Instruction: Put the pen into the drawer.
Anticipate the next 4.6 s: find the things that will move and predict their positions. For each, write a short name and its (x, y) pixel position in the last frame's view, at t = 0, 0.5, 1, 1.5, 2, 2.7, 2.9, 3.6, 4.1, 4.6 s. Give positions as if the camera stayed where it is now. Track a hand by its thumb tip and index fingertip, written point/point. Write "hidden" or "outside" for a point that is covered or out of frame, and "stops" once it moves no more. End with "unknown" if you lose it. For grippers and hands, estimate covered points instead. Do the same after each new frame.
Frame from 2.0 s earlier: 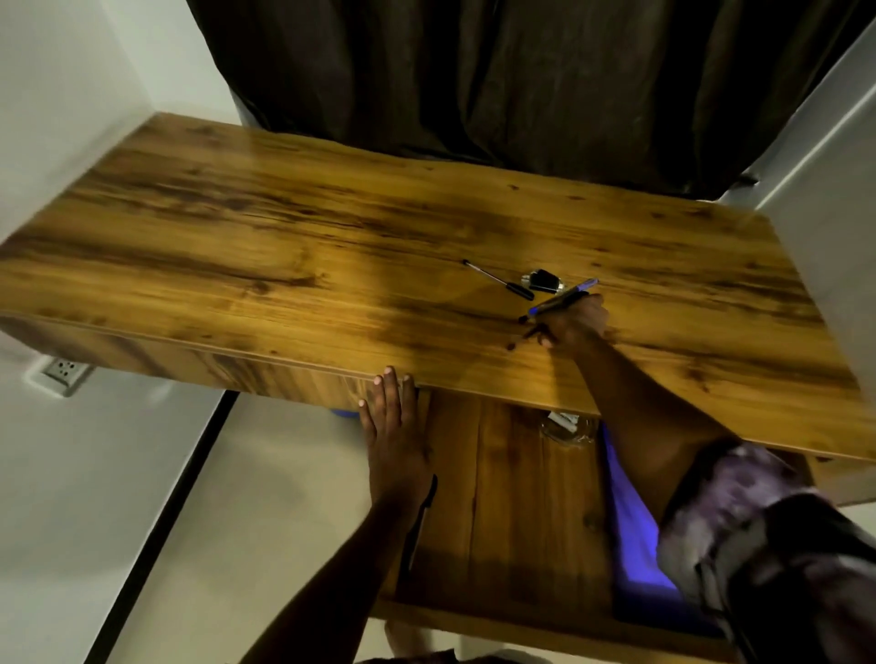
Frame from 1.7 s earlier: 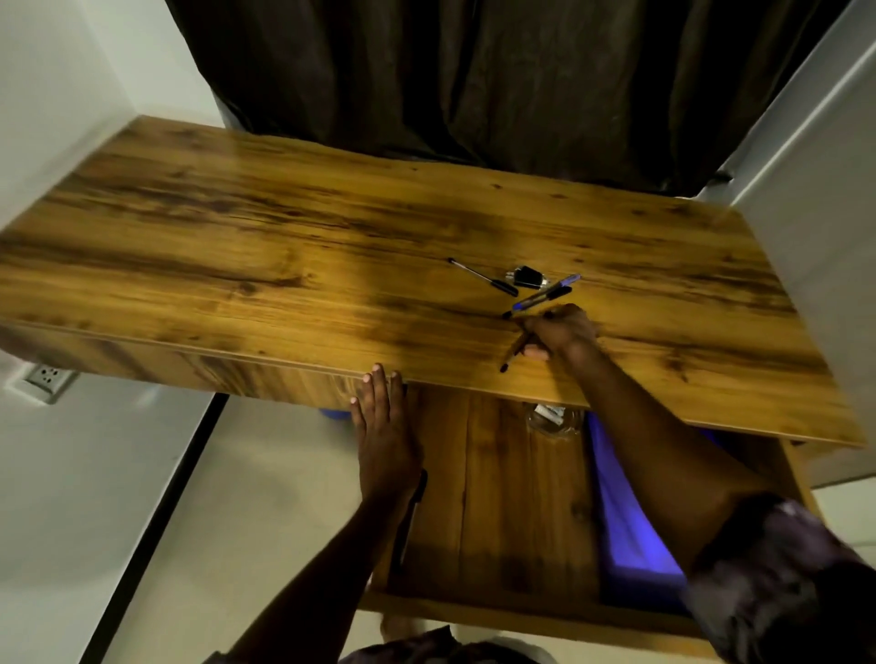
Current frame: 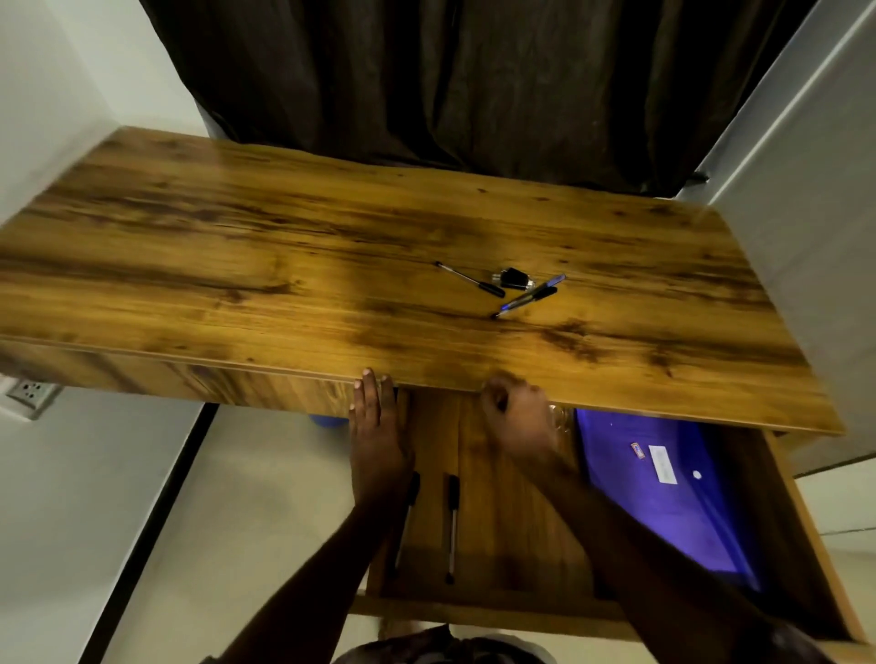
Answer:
black-capped pen: (526, 301) (525, 301) (548, 333) (546, 406) (505, 534) stops
black-capped pen: (471, 279) (471, 279) (471, 279) (471, 279) (471, 279) (471, 279) (471, 279) (479, 276) (555, 430) (544, 536)
right hand: (482, 396)/(482, 388) (536, 288)/(547, 295) (546, 310)/(555, 309) (555, 383)/(549, 354) (512, 508)/(499, 478) (509, 408)/(507, 419) (490, 319)/(488, 322) (494, 279)/(492, 276) (561, 400)/(562, 400) (532, 507)/(532, 484)

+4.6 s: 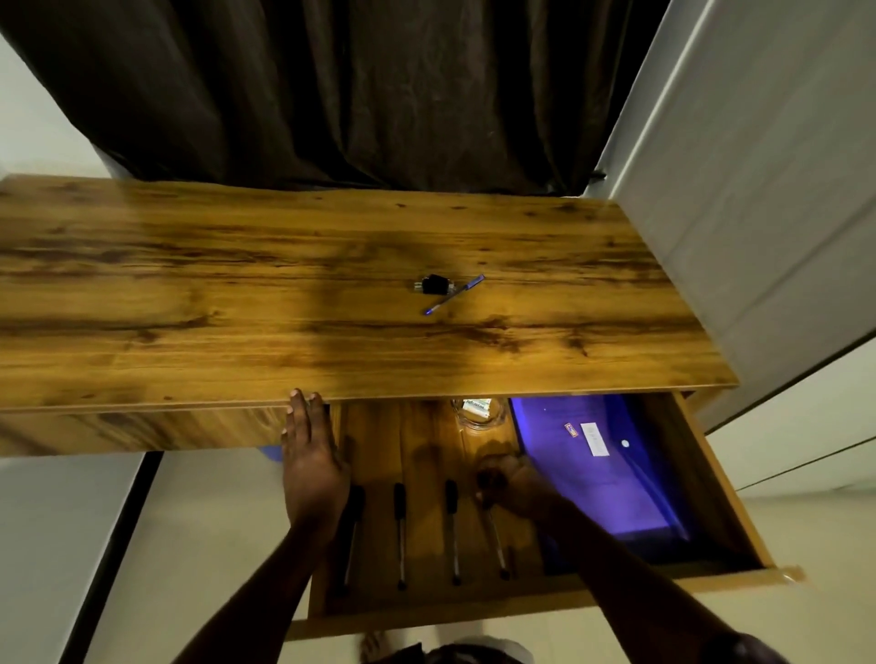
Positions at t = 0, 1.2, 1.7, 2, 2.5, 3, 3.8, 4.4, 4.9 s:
blue pen: (454, 294) (454, 294) (447, 292) (469, 322) (518, 384) (527, 498) (524, 519) (518, 515) (518, 515)
left hand: (337, 446)/(310, 398) (336, 454)/(311, 397) (328, 463)/(309, 394) unknown
right hand: (477, 500)/(477, 479) (476, 415)/(486, 423) (455, 289)/(455, 275) unknown

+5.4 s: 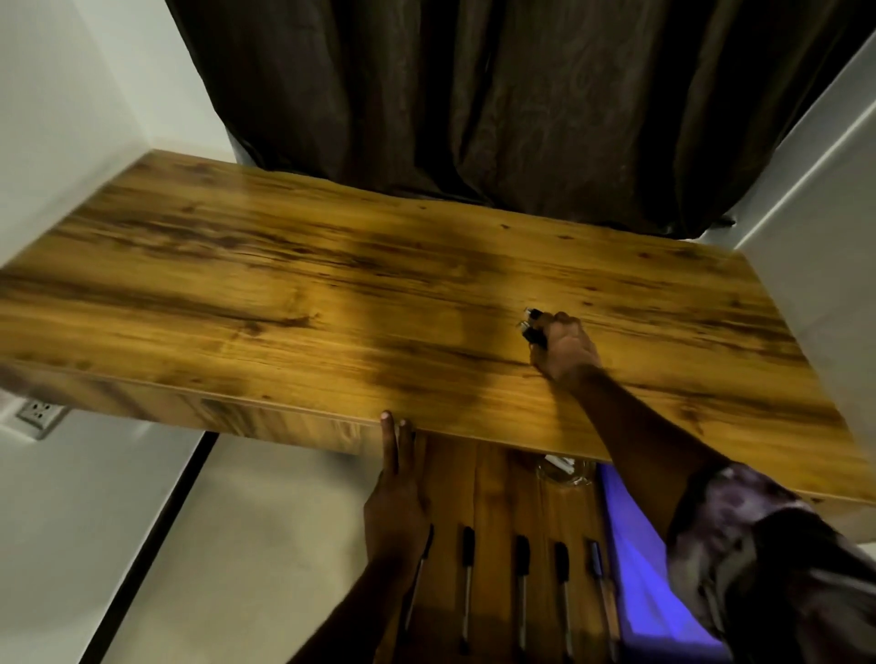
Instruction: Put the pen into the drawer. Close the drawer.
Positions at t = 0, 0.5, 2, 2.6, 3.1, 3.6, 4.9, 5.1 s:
pair of black USB drives: (532, 334) (493, 417) (478, 478) (478, 478) (478, 478) (478, 478) (478, 478) hidden
black USB drive: (537, 315) (537, 315) (539, 316) (540, 368) (507, 485) (518, 457) (518, 457) hidden
wooden drawer: (609, 572) (609, 572) (609, 572) (609, 572) (609, 572) (609, 572) (625, 548) (616, 528)
left hand: (404, 501)/(402, 425) (411, 484)/(399, 429) (413, 508)/(398, 452) (411, 496)/(397, 443) (414, 481)/(397, 435) (407, 480)/(399, 428) (583, 633)/(576, 541) (579, 600)/(576, 515)
right hand: (536, 345)/(537, 321) (500, 438)/(500, 417) (541, 351)/(533, 316) (544, 391)/(541, 372) (499, 486)/(501, 474) (513, 490)/(514, 466) (594, 636)/(589, 557) (583, 603)/(587, 529)

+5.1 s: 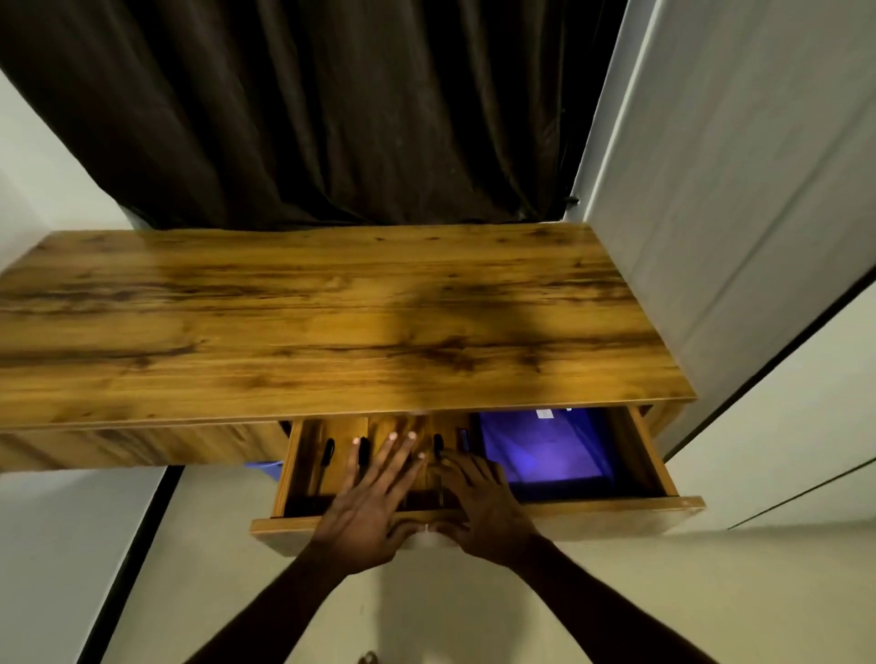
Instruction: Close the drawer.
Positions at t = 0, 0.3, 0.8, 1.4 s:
wooden drawer: (472, 465) (470, 448) (465, 429) (487, 428)
left hand: (423, 522)/(417, 455) (421, 488)/(416, 417) (407, 456)/(406, 415) (401, 455)/(409, 423)
right hand: (428, 525)/(435, 467) (427, 489)/(451, 409) (420, 463)/(438, 413) (453, 451)/(446, 418)

